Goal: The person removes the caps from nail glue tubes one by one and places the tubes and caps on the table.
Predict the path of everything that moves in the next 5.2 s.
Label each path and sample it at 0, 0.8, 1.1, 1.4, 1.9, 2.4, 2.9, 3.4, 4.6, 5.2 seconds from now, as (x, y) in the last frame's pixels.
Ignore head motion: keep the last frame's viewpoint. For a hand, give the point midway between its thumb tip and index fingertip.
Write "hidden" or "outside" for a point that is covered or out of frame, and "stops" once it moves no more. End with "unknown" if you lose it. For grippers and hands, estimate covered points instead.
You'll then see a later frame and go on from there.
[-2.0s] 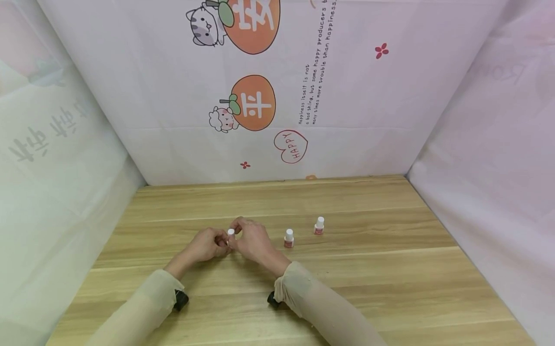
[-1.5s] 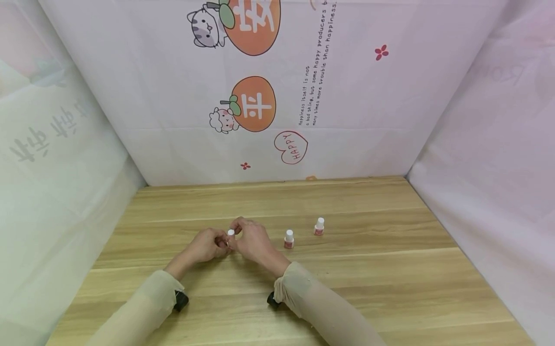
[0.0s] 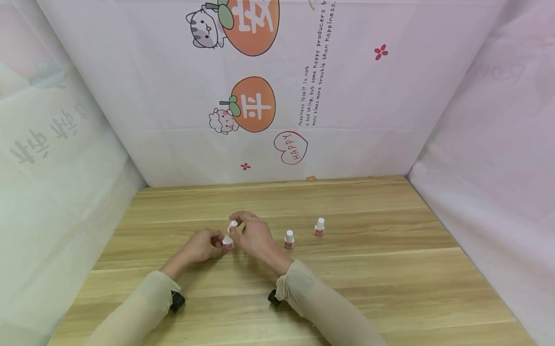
small nail glue bottle with pink label: (228, 244) (223, 241) (218, 240) (213, 239) (207, 238) stops
white glue cap with brush: (233, 226) (236, 224) (237, 224) (237, 226) (236, 229) (232, 234) (227, 239) (223, 245) (208, 249) (203, 251)
left hand: (231, 249) (225, 247) (222, 245) (217, 244) (211, 243) (207, 242) (203, 242) (192, 240) (184, 237) (184, 237)
right hand: (236, 223) (238, 223) (239, 225) (239, 226) (238, 229) (233, 232) (228, 239) (226, 244) (211, 249) (208, 251)

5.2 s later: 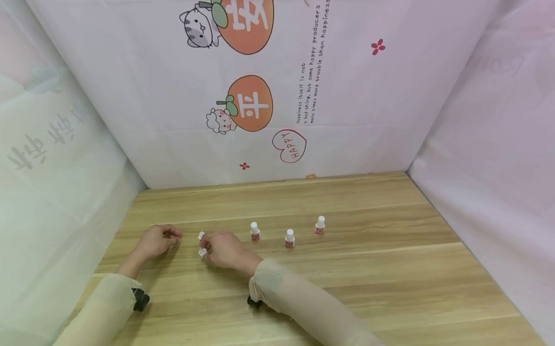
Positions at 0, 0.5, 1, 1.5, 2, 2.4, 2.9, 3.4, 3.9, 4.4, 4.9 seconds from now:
left hand: (184, 239) (184, 237) (183, 237) (181, 238) (184, 236) (188, 234) (192, 231) (195, 229) (198, 227) (202, 226) (204, 226)
right hand: (208, 252) (206, 254) (206, 254) (211, 253) (217, 248) (222, 247) (225, 247) (233, 244) (238, 241) (242, 240) (248, 236)

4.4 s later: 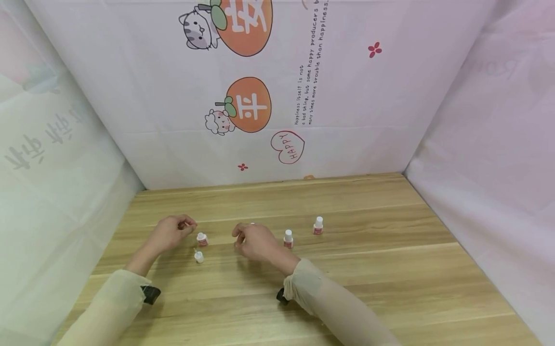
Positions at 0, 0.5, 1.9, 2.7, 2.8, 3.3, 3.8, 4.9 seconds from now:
left hand: (201, 226) (203, 227) (215, 226) (233, 230) (234, 231) (241, 231) (246, 234) (250, 237)
right hand: (241, 241) (247, 236) (260, 225) (261, 225) (261, 225) (260, 224) (259, 223) (255, 227)

